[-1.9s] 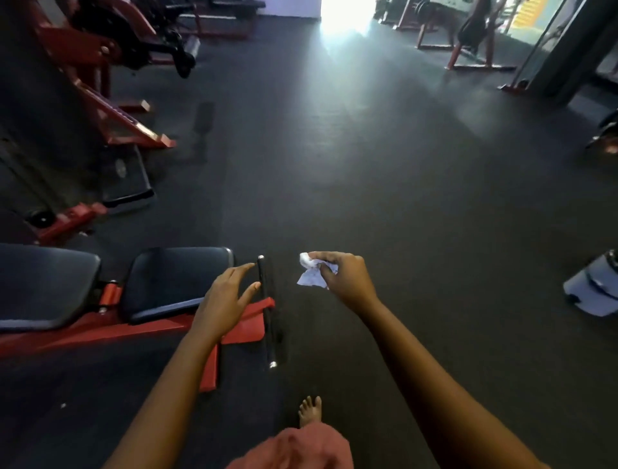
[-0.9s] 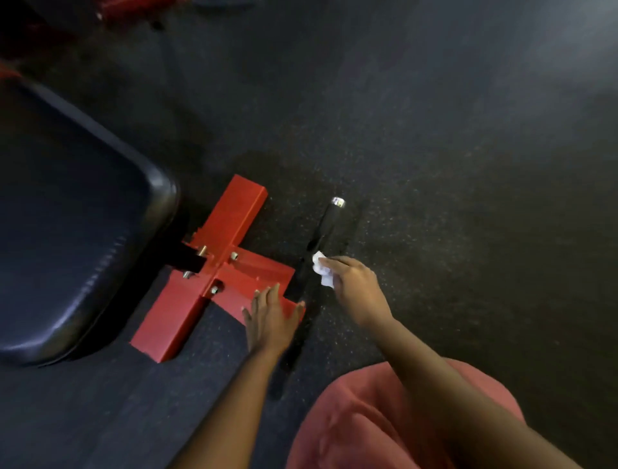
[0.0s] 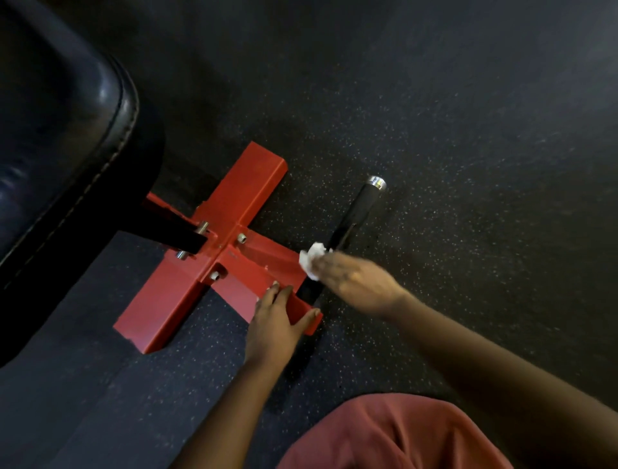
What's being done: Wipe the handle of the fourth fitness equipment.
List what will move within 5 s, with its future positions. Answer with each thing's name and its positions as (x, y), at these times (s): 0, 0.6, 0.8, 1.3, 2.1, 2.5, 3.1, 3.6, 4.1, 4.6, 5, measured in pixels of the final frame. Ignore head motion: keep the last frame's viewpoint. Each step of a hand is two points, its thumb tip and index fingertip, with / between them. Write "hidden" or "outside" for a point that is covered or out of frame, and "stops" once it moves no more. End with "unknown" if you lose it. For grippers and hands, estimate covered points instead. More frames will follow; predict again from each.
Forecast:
white wet wipe: (312, 260) (355, 199) (353, 219) (368, 253) (380, 198) (340, 269) (338, 268) (365, 208) (366, 198) (322, 275) (284, 335)
left hand: (316, 306)/(289, 280) (320, 262)/(318, 252) (315, 260)/(319, 253) (332, 256)/(323, 241) (333, 253)/(328, 234) (333, 253)/(329, 234) (325, 266)/(324, 243) (324, 274)/(322, 247) (324, 273)/(321, 246) (266, 311)/(264, 290) (221, 400)/(218, 378)
right hand: (333, 278)/(317, 268) (377, 214)/(360, 199) (367, 245)/(356, 213) (375, 258)/(377, 235) (380, 217)/(383, 194) (348, 268)/(349, 247) (337, 280)/(338, 260) (359, 234)/(360, 204) (362, 222)/(357, 197) (326, 302)/(317, 281) (293, 359)/(279, 333)

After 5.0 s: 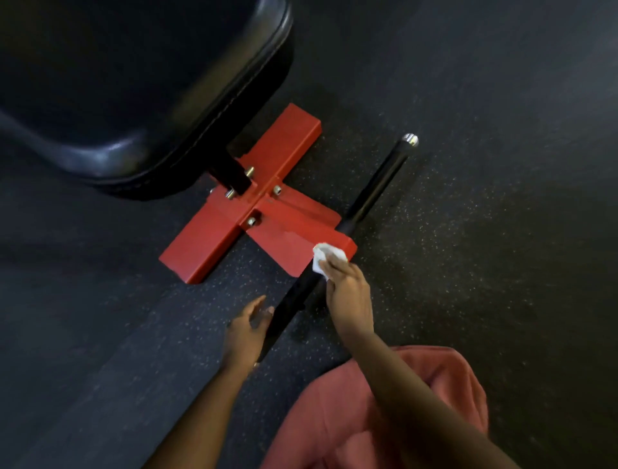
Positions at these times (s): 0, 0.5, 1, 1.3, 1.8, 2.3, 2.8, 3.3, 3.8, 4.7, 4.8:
white wet wipe: (326, 257) (288, 294) (309, 263) (271, 311) (312, 296) (293, 334) (318, 291) (267, 369) (279, 285) hidden hidden
left hand: (269, 308)/(263, 295) (254, 345)/(252, 333) (255, 353)/(246, 335) (254, 362)/(249, 340) (255, 366)/(245, 341) (256, 368)/(246, 344) (256, 366)/(249, 338) stops
right hand: (333, 277)/(322, 256) (293, 327)/(286, 302) (316, 280)/(305, 261) (270, 339)/(261, 318) (312, 311)/(319, 290) (305, 322)/(312, 301) (313, 299)/(322, 283) (268, 377)/(262, 359) (284, 312)/(282, 302) unknown

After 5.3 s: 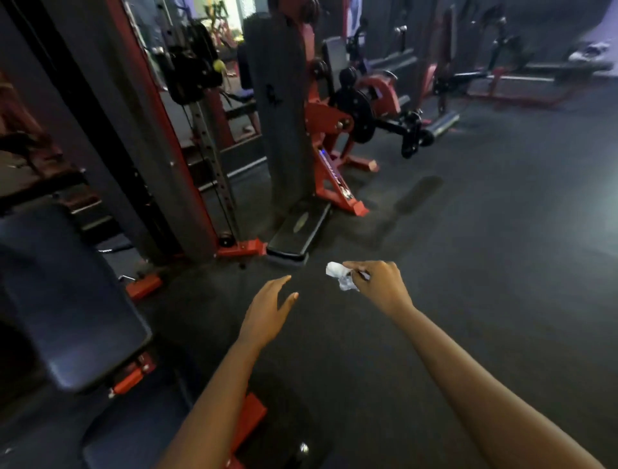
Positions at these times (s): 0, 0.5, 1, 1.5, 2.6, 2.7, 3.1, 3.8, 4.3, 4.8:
white wet wipe: (341, 276) (313, 127) (277, 76) (213, 78) (177, 71) (169, 62) (182, 98) (180, 96) (187, 98) (188, 109)
left hand: (295, 287)/(288, 268) (272, 158)/(264, 150) (240, 85)/(231, 85) (180, 67)/(170, 67) (165, 56)/(160, 54) (166, 59)/(161, 56) (171, 64)/(160, 62) (174, 81)/(155, 61) stops
right hand: (358, 268)/(342, 261) (323, 121)/(314, 121) (283, 69)/(278, 67) (218, 78)/(214, 72) (180, 77)/(178, 68) (176, 72)/(172, 61) (190, 106)/(185, 100) (191, 98)/(188, 98) (190, 104)/(188, 98) (187, 109)/(188, 108)

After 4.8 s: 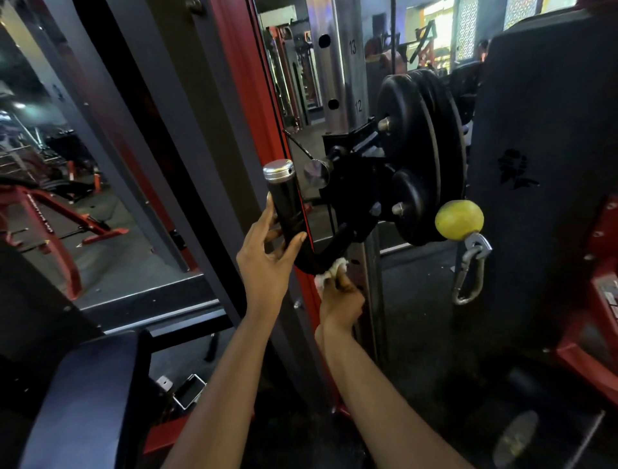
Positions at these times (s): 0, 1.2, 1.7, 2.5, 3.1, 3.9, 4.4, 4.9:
white wet wipe: (330, 275) (275, 203) (286, 250) (310, 199) (315, 225) (338, 227) (326, 248) (345, 261)
left hand: (303, 238)/(261, 198) (267, 235)/(281, 226) (259, 244)/(285, 240) (291, 221)/(276, 206) (291, 225)/(273, 206) (301, 233)/(274, 209) stops
right hand: (327, 278)/(331, 268) (293, 224)/(275, 206) (307, 261)/(285, 249) (304, 199)/(296, 193) (315, 218)/(303, 208) (342, 237)/(335, 226) (337, 259)/(329, 246) (344, 270)/(348, 256)

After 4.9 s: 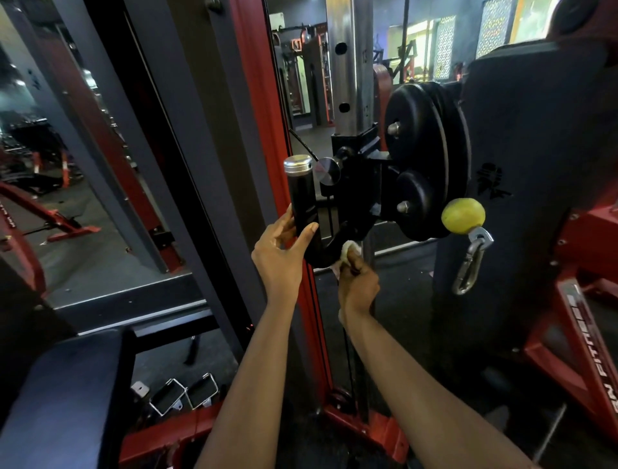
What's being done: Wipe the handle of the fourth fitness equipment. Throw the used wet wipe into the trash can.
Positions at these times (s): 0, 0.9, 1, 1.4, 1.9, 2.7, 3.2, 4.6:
white wet wipe: (347, 256) (334, 246) (332, 245) (341, 256) outside hidden hidden hidden
left hand: (313, 225)/(289, 204) (314, 225)/(289, 206) (314, 225)/(288, 205) (303, 269)/(292, 250) outside/(484, 452) unknown
right hand: (346, 265)/(349, 252) (332, 263)/(331, 250) (328, 262)/(329, 247) (344, 266)/(342, 248) outside unknown

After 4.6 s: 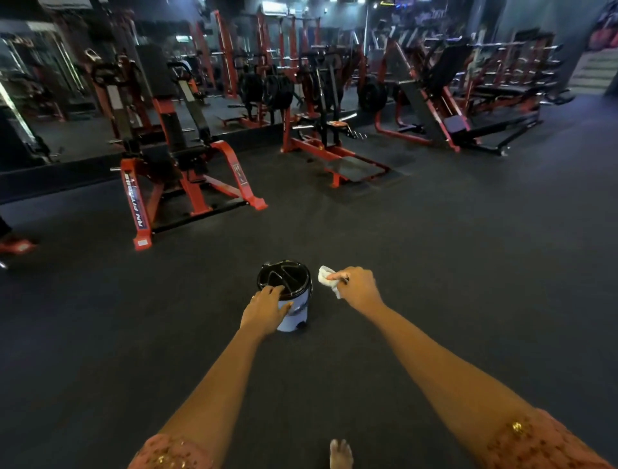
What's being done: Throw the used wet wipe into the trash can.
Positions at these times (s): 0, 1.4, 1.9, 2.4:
white wet wipe: (329, 279) (289, 212) (305, 232) (294, 248)
left hand: (291, 301)/(282, 287) (276, 214)/(269, 211) (291, 229)/(286, 226) (285, 243)/(281, 242)
right hand: (339, 285)/(330, 278) (295, 211)/(289, 212) (310, 230)/(307, 232) (297, 248)/(296, 250)

